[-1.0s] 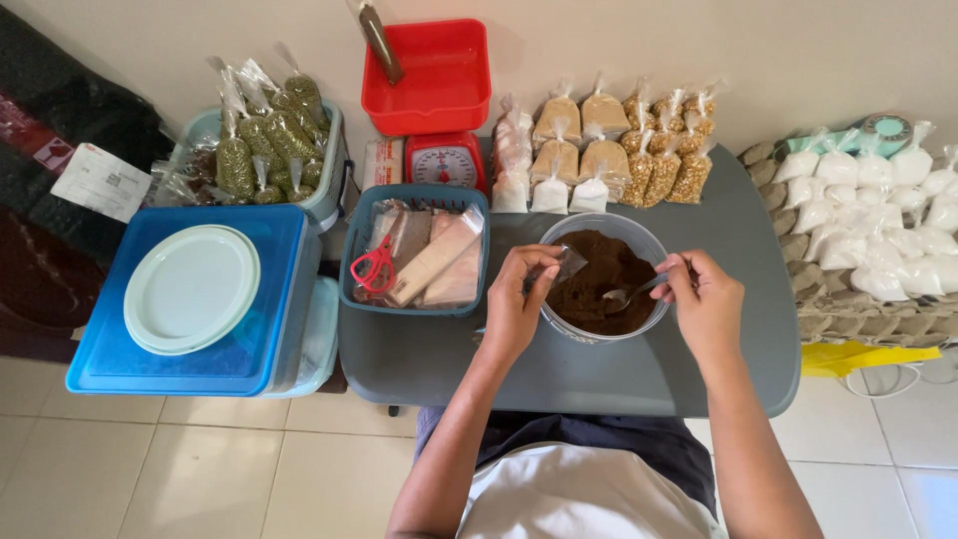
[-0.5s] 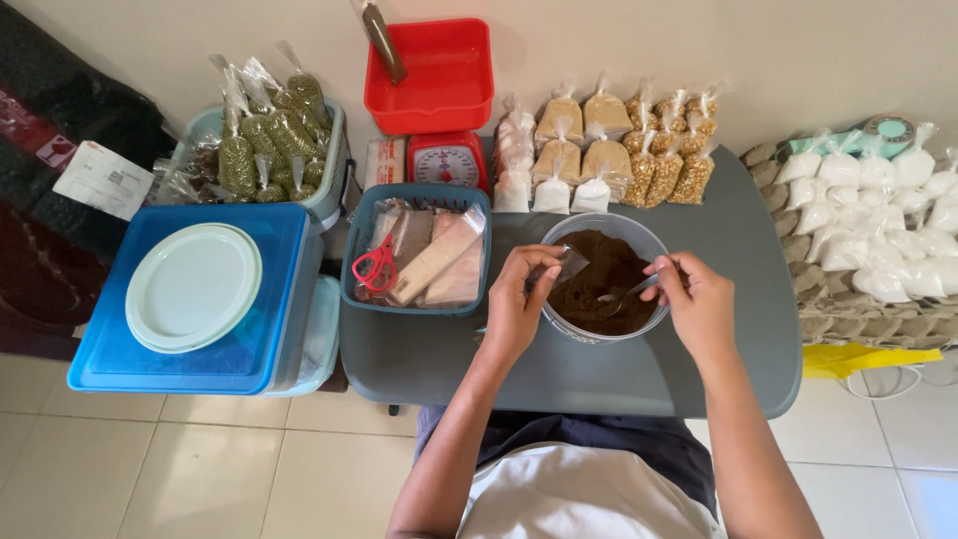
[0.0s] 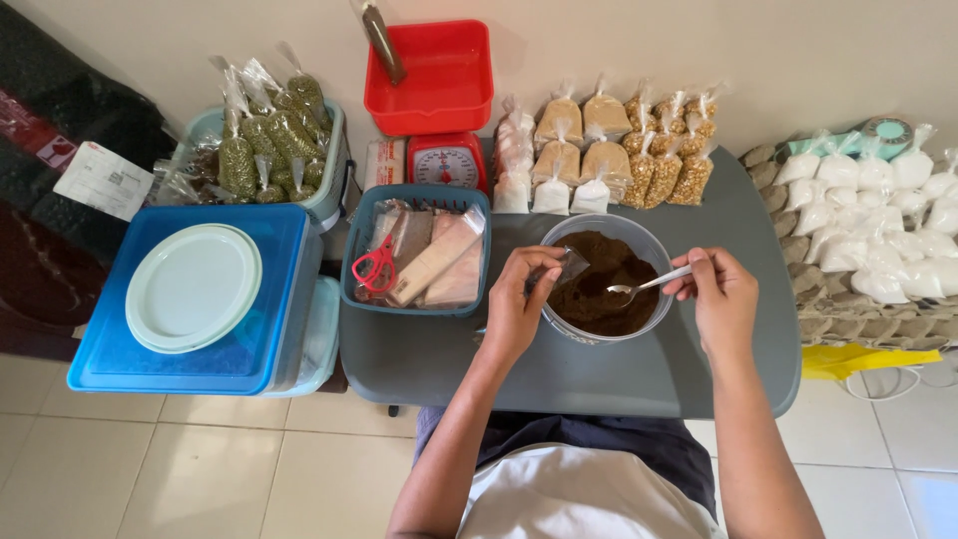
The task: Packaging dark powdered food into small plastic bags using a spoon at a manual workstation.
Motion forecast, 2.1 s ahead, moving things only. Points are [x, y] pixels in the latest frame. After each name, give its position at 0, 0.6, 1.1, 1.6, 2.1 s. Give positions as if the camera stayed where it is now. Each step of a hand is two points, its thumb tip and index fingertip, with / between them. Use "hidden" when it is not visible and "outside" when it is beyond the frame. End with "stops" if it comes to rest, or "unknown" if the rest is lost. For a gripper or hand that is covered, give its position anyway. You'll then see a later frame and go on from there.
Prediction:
metal spoon: [647, 284] [658, 260] [646, 252] [633, 250] [613, 246]
left hand: [550, 267]/[553, 265] [561, 274]/[563, 273] [568, 276]/[568, 274] [572, 274]/[571, 274] [563, 269]/[560, 268]
right hand: [697, 251]/[675, 263] [725, 230]/[700, 241] [708, 217]/[684, 230] [683, 212]/[661, 224] [638, 218]/[625, 233]

